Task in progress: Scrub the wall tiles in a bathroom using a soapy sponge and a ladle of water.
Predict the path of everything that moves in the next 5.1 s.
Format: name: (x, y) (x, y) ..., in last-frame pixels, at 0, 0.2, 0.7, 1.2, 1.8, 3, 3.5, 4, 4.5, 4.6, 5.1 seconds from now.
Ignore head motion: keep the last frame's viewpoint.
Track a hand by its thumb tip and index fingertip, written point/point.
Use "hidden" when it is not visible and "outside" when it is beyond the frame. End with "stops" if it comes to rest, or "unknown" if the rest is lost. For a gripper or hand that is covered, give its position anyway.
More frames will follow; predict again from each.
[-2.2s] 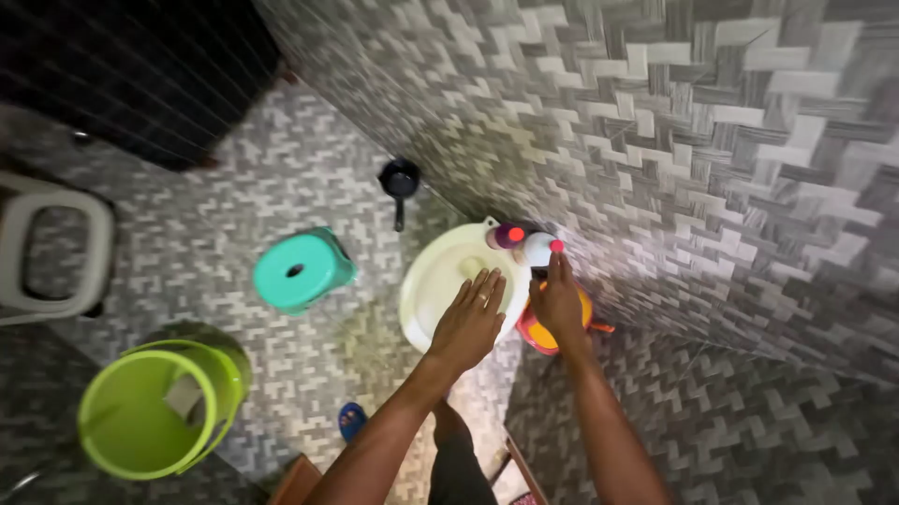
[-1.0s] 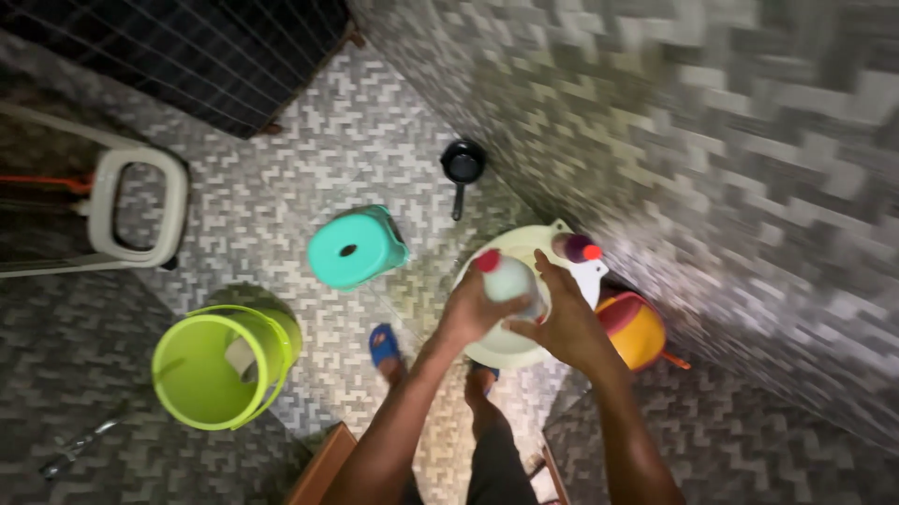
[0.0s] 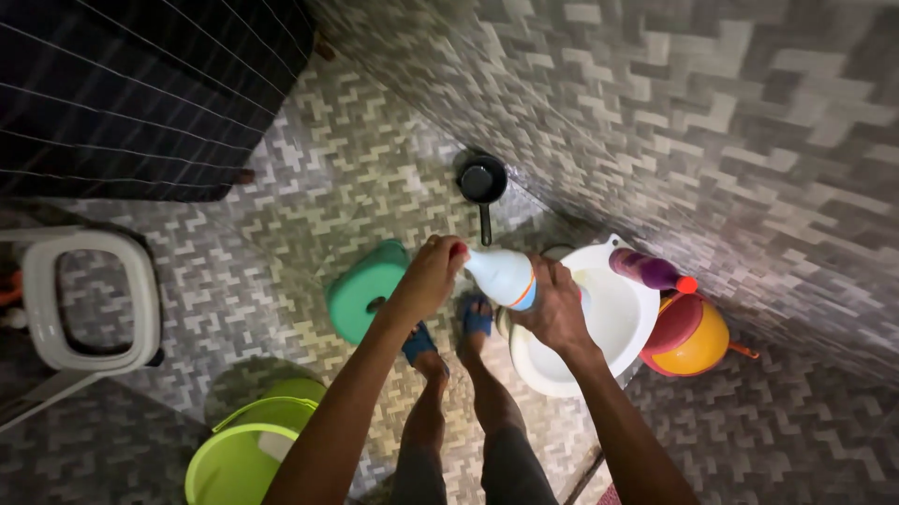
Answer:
white bottle: (511, 281) (512, 270) (547, 223) (542, 223) (541, 231) (547, 273) (572, 275) (589, 259) (609, 262) (609, 264) (602, 267)
purple bottle: (646, 269) (646, 269) (646, 269) (646, 269) (646, 269) (646, 269) (646, 269) (613, 286) (599, 331) (592, 330) (581, 331)
dark red bottle cap: (459, 252) (447, 237) (482, 233) (484, 230) (486, 227) (532, 264) (573, 274) (603, 277) (632, 279) (631, 282) (643, 290)
bright orange bottle cap: (687, 285) (687, 285) (687, 285) (687, 285) (687, 285) (687, 285) (687, 285) (633, 299) (615, 345) (609, 340) (598, 332)
left hand: (466, 254)/(462, 245) (456, 230)/(441, 241) (491, 242)/(483, 225) (496, 241)/(486, 223) (496, 236)/(490, 216) (540, 273)/(534, 245) (566, 286)/(569, 265) (576, 288)/(590, 267) (613, 301)/(639, 281) (611, 308)/(636, 288) (617, 305)/(637, 294)
right hand: (512, 310)/(530, 254) (516, 301)/(537, 247) (545, 247)/(570, 208) (542, 248)/(567, 212) (539, 259)/(569, 217) (524, 286)/(567, 259) (540, 291)/(586, 267) (590, 282)/(612, 278) (566, 332)/(605, 325) (557, 330)/(589, 319) (550, 331)/(583, 323)

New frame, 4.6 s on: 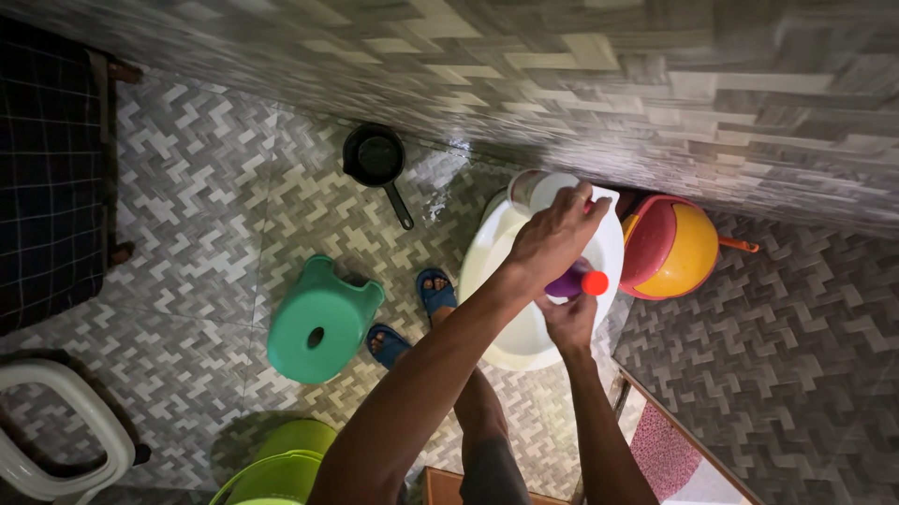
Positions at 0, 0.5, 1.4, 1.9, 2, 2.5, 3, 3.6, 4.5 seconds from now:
white bottle: (545, 192) (546, 197) (534, 224) stops
purple bottle: (567, 281) (551, 287) (543, 300) (529, 315) (527, 319) (549, 337) (518, 303) (506, 358) (619, 331)
dark red bottle cap: (587, 206) (612, 218) (675, 247) stops
bright orange bottle cap: (594, 283) (571, 278) (561, 285) (562, 308) (554, 302) (548, 320) (461, 396) (500, 427) (679, 419)
left hand: (583, 236)/(604, 199) (589, 229)/(609, 205) (525, 295)/(545, 273) (503, 292)/(495, 274) (506, 290)/(483, 276) (487, 288)/(487, 265) (438, 329)/(433, 300) (457, 338)/(452, 310) (524, 351)/(525, 322)
right hand: (531, 288)/(564, 257) (524, 290)/(559, 263) (502, 308)/(534, 270) (489, 325)/(504, 278) (486, 330)/(503, 282) (504, 334)/(532, 293) (487, 287)/(512, 268) (474, 342)/(498, 319) (560, 322)/(589, 309)

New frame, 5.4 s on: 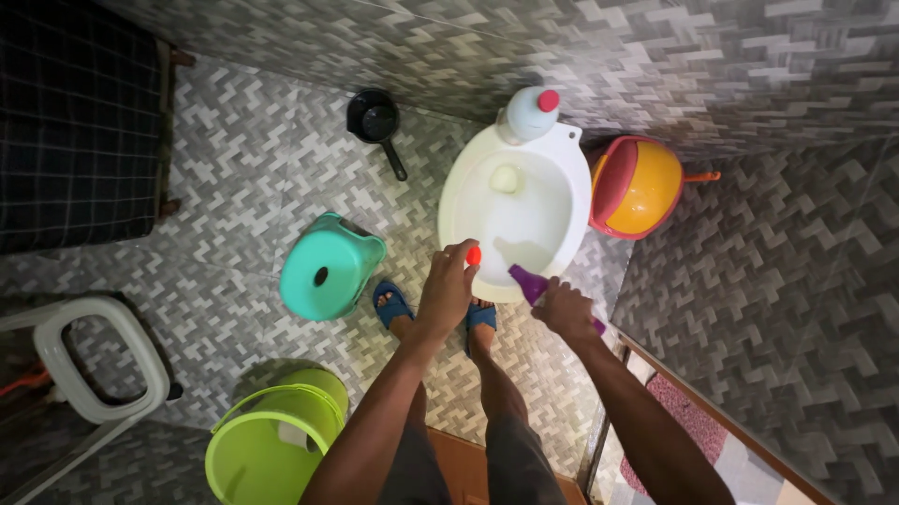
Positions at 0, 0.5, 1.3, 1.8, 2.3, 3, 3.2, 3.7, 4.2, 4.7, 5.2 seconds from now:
purple bottle: (545, 295) (523, 215) (532, 299) (460, 253) (317, 187) (361, 96) (356, 88) (349, 80) (329, 91) (252, 119) (250, 112)
bright orange bottle cap: (473, 255) (436, 274) (450, 265) (338, 271) (29, 208) outside (8, 53) (61, 54) (65, 54) (17, 70) (1, 76)
left hand: (477, 269)/(475, 242) (463, 272)/(457, 245) (466, 271)/(461, 245) (419, 271)/(409, 244) (291, 226)/(274, 200) (300, 138)/(283, 111) (307, 130)/(289, 106) (327, 123)/(311, 99) (319, 112)/(302, 92) (320, 124)/(314, 98) (320, 136)/(319, 108)
right hand: (531, 314)/(557, 286) (516, 232)/(550, 206) (524, 320)/(549, 291) (473, 268)/(501, 227) (378, 200)/(405, 174) (403, 118)/(440, 97) (396, 109)/(432, 94) (392, 106)/(429, 85) (384, 110)/(411, 100) (355, 163)/(358, 107) (355, 156)/(358, 100)

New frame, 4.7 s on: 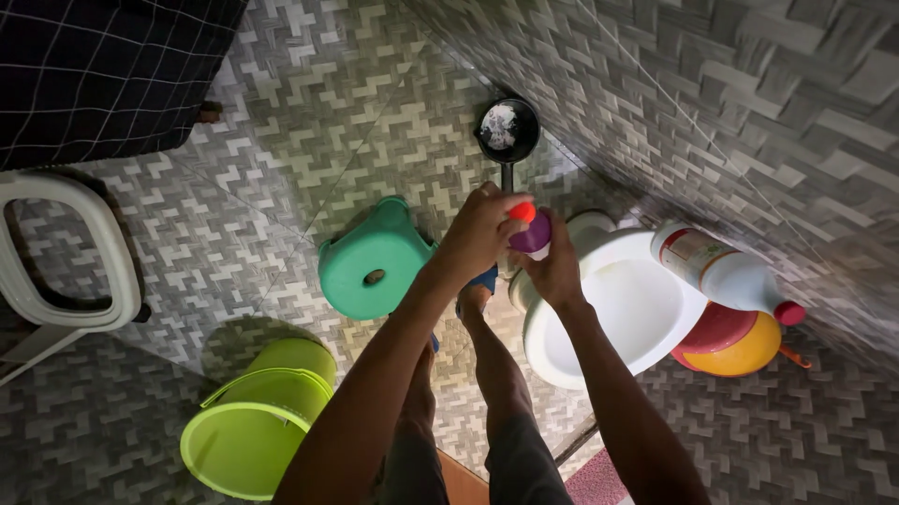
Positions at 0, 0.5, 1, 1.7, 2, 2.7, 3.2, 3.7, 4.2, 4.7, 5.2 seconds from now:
purple bottle: (531, 236) (541, 235) (562, 238) (676, 278) (709, 259) (715, 274) (715, 274) (715, 274) (715, 274) (715, 274) hidden
bright orange bottle cap: (521, 212) (532, 233) (568, 229) (716, 263) (763, 267) (763, 282) (763, 282) (763, 282) (763, 282) hidden hidden
black ladle: (507, 133) (507, 133) (507, 133) (507, 133) (507, 133) (507, 133) (507, 133) (463, 135) (173, 321) outside outside
left hand: (522, 222)/(530, 196) (520, 235)/(534, 211) (546, 234)/(556, 222) (642, 301)/(677, 251) (635, 287)/(653, 263) (625, 279)/(640, 255) (486, 244)/(490, 215) (434, 254)/(426, 221) (249, 392)/(211, 359) outside outside
right hand: (509, 254)/(542, 208) (514, 248)/(552, 208) (532, 252)/(569, 217) (626, 278)/(656, 265) (654, 262)/(685, 260) (622, 268)/(648, 274) (498, 208)/(500, 202) (488, 185)/(499, 165) (333, 309)/(329, 279) (167, 489)/(145, 459) outside

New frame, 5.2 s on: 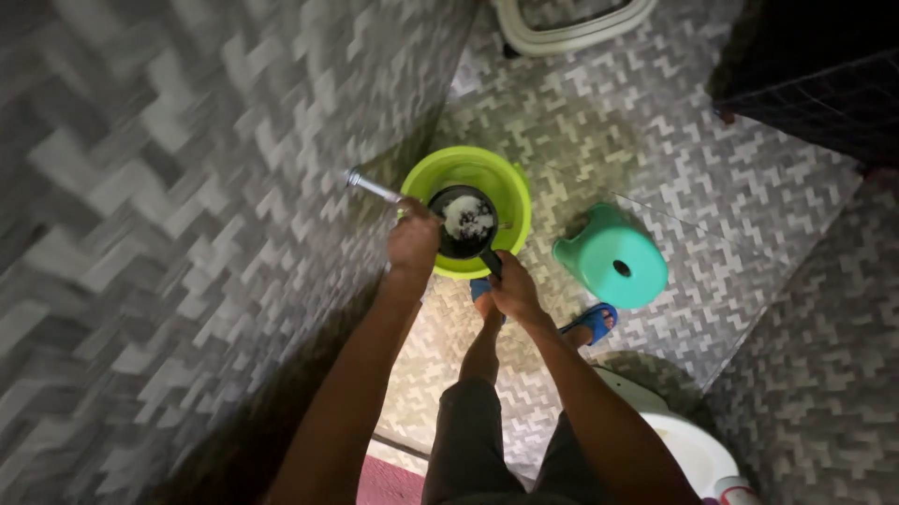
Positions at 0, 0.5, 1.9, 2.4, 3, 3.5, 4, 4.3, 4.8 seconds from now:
black ladle: (464, 223) (477, 203) (485, 199) (478, 196) (478, 193) (477, 192) (481, 195) stops
left hand: (439, 219)/(403, 196) (447, 185)/(406, 171) (452, 193)/(430, 178) (447, 183)/(427, 176) (442, 178)/(441, 185) (444, 181)/(438, 184) (449, 188)/(438, 187) (451, 185)/(444, 192) (451, 189)/(436, 186)
right hand: (493, 275)/(492, 257) (497, 258)/(503, 235) (505, 253)/(510, 228) (500, 250)/(503, 224) (503, 248)/(505, 221) (501, 246)/(503, 219) (505, 252)/(508, 224) (507, 250)/(509, 224) (511, 251)/(515, 223)

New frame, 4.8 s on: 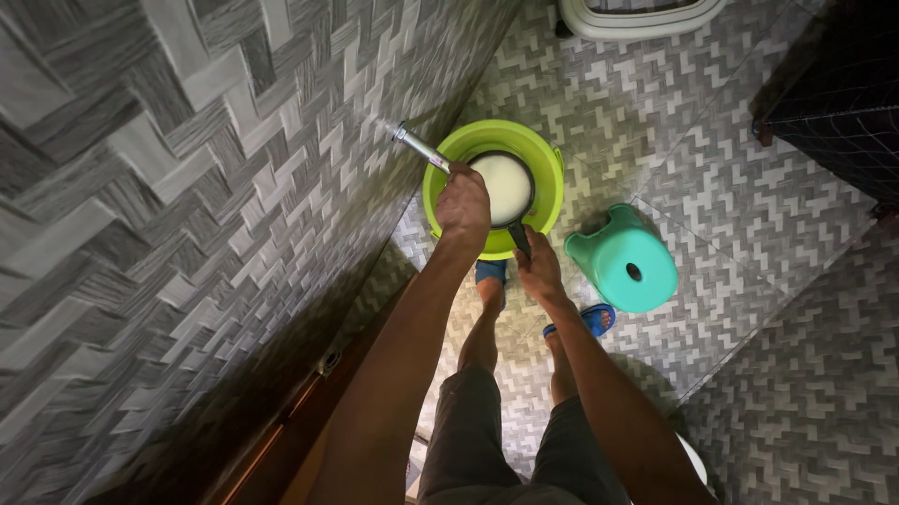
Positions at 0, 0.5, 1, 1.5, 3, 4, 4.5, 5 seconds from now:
black ladle: (501, 191) (504, 191) (501, 192) (505, 190) (593, 194) (536, 198) (563, 192) (578, 188)
left hand: (466, 177)/(451, 172) (468, 177)/(455, 176) (470, 176)/(466, 175) (474, 176)/(470, 180) (578, 236)/(590, 249) (550, 249)/(527, 261) (582, 251)/(539, 257) (590, 245)/(544, 253)
right hand: (516, 250)/(524, 223) (519, 251)/(526, 225) (516, 250)/(522, 224) (521, 248)/(527, 223) (588, 308)/(619, 262) (626, 120)/(630, 103) (606, 112)/(621, 91) (639, 115)/(650, 96)

